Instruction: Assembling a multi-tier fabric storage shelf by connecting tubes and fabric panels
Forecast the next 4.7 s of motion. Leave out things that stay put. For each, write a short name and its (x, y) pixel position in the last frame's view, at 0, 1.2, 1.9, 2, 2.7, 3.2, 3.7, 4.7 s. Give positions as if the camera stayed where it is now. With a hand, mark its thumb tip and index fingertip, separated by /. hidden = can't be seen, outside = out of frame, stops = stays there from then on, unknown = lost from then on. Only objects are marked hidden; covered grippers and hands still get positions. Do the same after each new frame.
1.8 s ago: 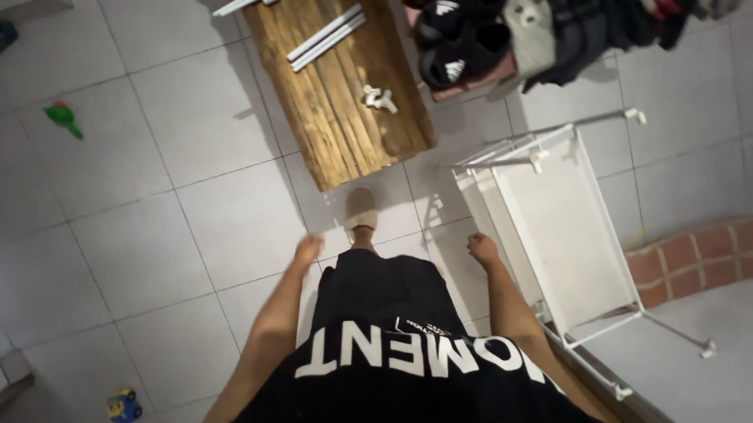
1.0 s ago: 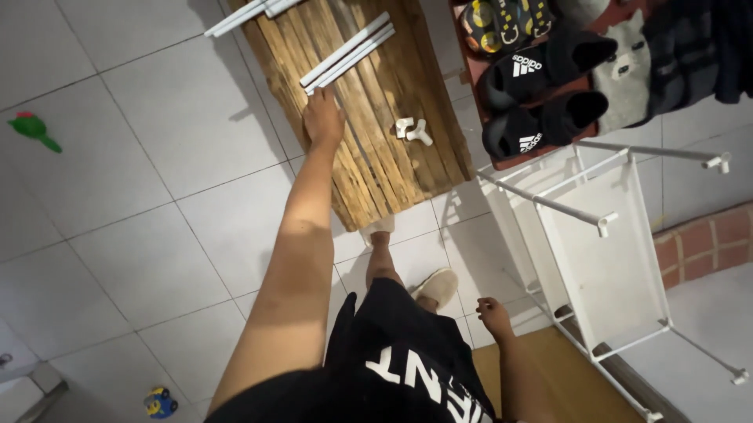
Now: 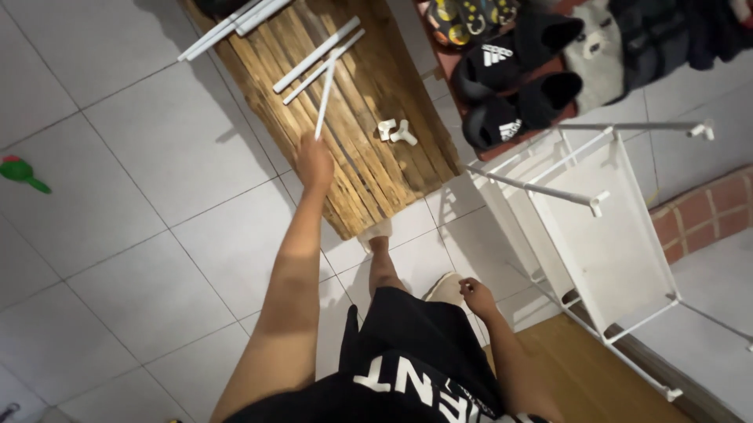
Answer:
white fabric shelf rack: (588, 233) (588, 233) (588, 233) (588, 233) (691, 326) (693, 331) (696, 334) (706, 355)
short white tube: (325, 99) (568, 278) (610, 328) (610, 331) (578, 311) (576, 312) (577, 315) (577, 307)
left hand: (323, 139)/(315, 131) (630, 398)/(624, 386) (722, 367)/(714, 361) outside/(752, 364) outside/(729, 376) outside/(735, 381) outside/(737, 383) outside/(743, 391)
right hand: (461, 282)/(458, 279) (632, 383)/(623, 366) (694, 421)/(687, 412) (695, 421)/(690, 414) (688, 418)/(685, 411) (688, 421)/(685, 414) (689, 422)/(679, 411) outside

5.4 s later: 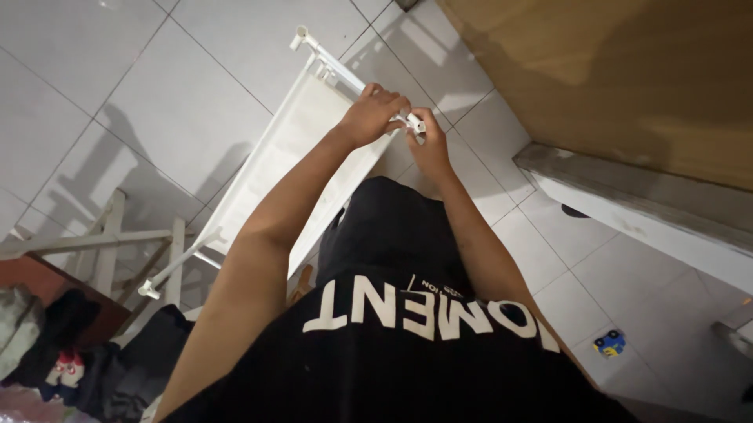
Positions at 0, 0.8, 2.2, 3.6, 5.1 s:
white fabric shelf rack: (300, 165) (299, 176) (299, 174) (273, 171) (296, 177)
left hand: (404, 126)/(406, 108) (391, 130)/(397, 126) (293, 24)/(307, 41) (306, 189)/(314, 199) outside/(363, 417)
right hand: (408, 131)/(411, 111) (401, 130)/(399, 119) (402, 129)/(411, 114) (389, 92)/(405, 68) (404, 268)/(410, 259)

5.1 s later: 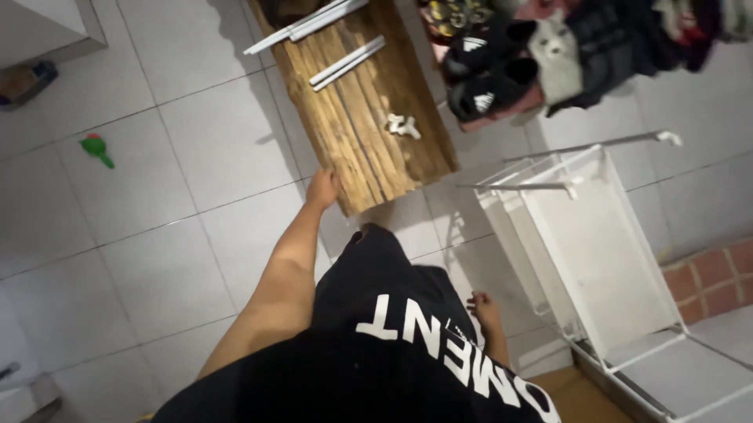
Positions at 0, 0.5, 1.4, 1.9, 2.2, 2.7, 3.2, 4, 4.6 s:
white fabric shelf rack: (588, 253) (588, 253) (588, 253) (588, 253) (588, 253) (588, 253) (564, 233) (564, 231) (565, 225)
short white tube: (349, 67) (349, 67) (344, 13) (415, 30) (530, 123) (557, 134) (552, 126) (563, 110) (565, 105)
left hand: (343, 170)/(345, 169) (315, 51)/(320, 39) (329, 49)/(331, 49) (373, 81)/(378, 72) (476, 146)/(483, 137) (521, 134)/(526, 121) (506, 137)/(514, 127) (511, 146)/(510, 139) (509, 141)/(502, 137)
right hand: (475, 287)/(472, 290) (458, 259)/(457, 265) (456, 235)/(453, 238) (481, 133)/(473, 133) (543, 116)/(529, 105) (570, 120)/(554, 117) (564, 110)/(549, 109) (566, 106)/(554, 106) (570, 100)/(559, 99)

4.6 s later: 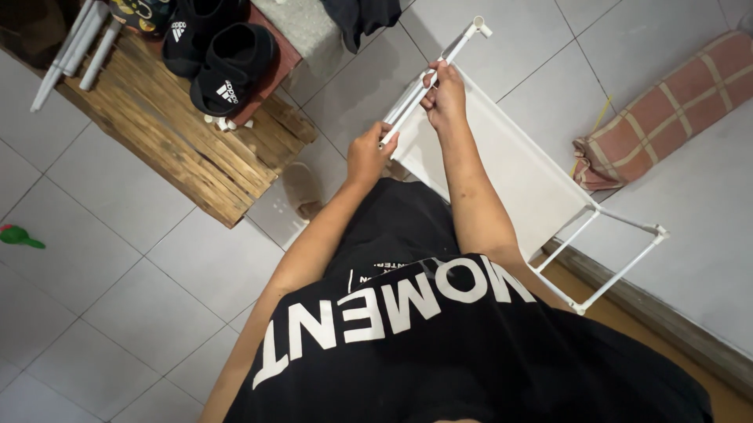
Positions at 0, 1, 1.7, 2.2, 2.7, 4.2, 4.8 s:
white fabric shelf rack: (500, 170) (475, 161) (475, 165) (511, 168) stops
short white tube: (431, 85) (425, 80) (429, 85) (395, 30) stops
long white tube: (64, 53) (64, 53) (64, 53) (64, 53) hidden (31, 41) (31, 50)
left hand: (397, 135)/(390, 133) (385, 136)/(380, 129) (392, 139)/(383, 134) (320, 231)/(319, 234) (252, 277)/(262, 277) (61, 98)/(40, 87) (51, 107)/(45, 96)
right hand: (442, 61)/(431, 65) (472, 11)/(461, 8) (476, 35)/(475, 23) (428, 199)/(428, 201) (325, 205)/(328, 201) (332, 189)/(334, 191) (318, 182)/(319, 185)

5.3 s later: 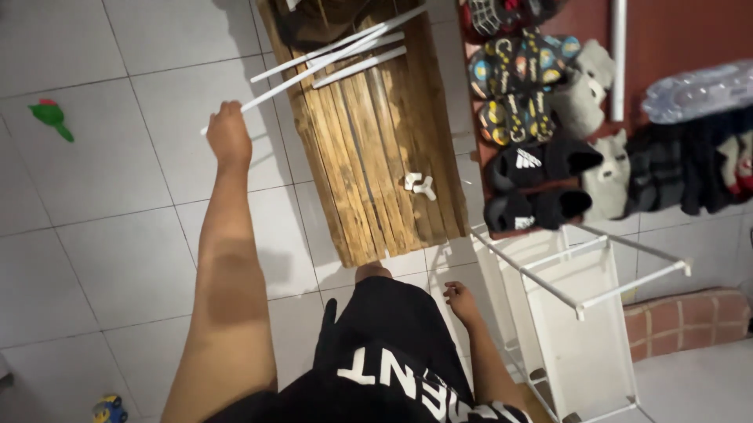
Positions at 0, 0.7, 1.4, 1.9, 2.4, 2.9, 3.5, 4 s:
white fabric shelf rack: (576, 329) (576, 329) (576, 329) (549, 288) (540, 294) (543, 294) (545, 299) (541, 301)
long white tube: (313, 71) (321, 126) (623, 416) (607, 404) (606, 400) (619, 407) (627, 408) (621, 399)
left hand: (237, 111)/(240, 109) (300, 234)/(300, 224) (562, 301)/(561, 300) (575, 284)/(585, 281) (563, 267)/(578, 267) (567, 271)/(573, 272) (577, 284)/(575, 276) (574, 287)/(574, 279)
right hand: (449, 286)/(445, 283) (459, 295)/(454, 290) (588, 368)/(592, 354) (581, 373)/(581, 366) (578, 371)/(575, 365) (581, 379)/(578, 371) (587, 380)/(583, 374) (580, 372)/(577, 368)

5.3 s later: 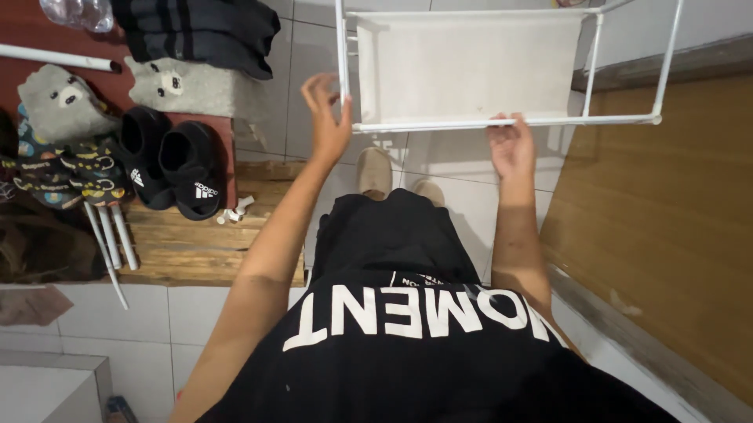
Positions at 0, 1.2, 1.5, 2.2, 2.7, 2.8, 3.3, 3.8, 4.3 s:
white fabric shelf rack: (468, 68) (479, 77) (483, 71) (488, 61) (504, 47) (506, 47) (511, 52) (506, 52) (505, 49)
long white tube: (504, 122) (513, 130) (519, 120) (513, 115) (490, 107) (493, 107) (500, 110) (490, 112) (482, 111)
left hand: (358, 103)/(350, 88) (342, 94)/(352, 120) (333, 83)/(342, 104) (610, 79)/(616, 66) (652, 105)/(652, 99) (652, 103)/(654, 98) (652, 105)/(662, 102) (640, 105)/(651, 101) (630, 104)/(641, 101)
right hand: (513, 113)/(512, 115) (567, 118)/(549, 130) (567, 119)/(548, 120) (644, 112)/(669, 90) (648, 108)/(674, 85) (649, 106)/(671, 84) (650, 103)/(664, 84) stops

